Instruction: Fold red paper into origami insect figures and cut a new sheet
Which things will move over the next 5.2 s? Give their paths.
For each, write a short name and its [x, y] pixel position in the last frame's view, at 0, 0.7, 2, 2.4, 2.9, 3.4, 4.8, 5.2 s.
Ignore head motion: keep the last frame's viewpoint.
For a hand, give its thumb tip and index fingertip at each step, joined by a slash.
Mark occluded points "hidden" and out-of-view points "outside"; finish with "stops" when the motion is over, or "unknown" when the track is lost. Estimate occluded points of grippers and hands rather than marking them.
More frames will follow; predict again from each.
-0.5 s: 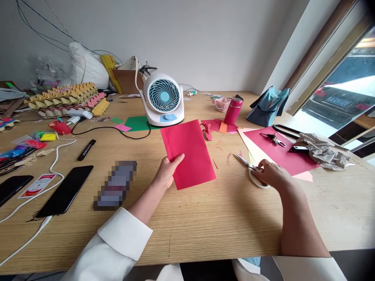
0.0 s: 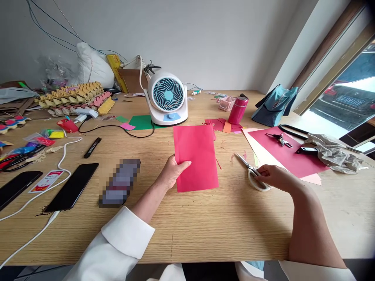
red paper sheet: [196, 158] [204, 182] [207, 170] [198, 180] [205, 183] [215, 155] [194, 161] [193, 163]
white-handled scissors: [253, 170] [265, 150] [250, 152] [240, 158] [246, 161] [257, 154] [236, 170] [232, 176]
left hand: [195, 161]/[191, 156] [204, 181]/[209, 167] [191, 160]/[190, 156] [189, 160]/[187, 158] [207, 161]/[204, 161] [189, 143]/[193, 134] [191, 158]/[185, 149] [190, 157]/[185, 150]
right hand: [255, 177]/[260, 177] [253, 159]/[255, 159] [234, 160]/[241, 161] [230, 172]/[232, 166] [236, 176]/[236, 167] [243, 163]/[245, 159] [232, 172]/[233, 186] [222, 179]/[225, 189]

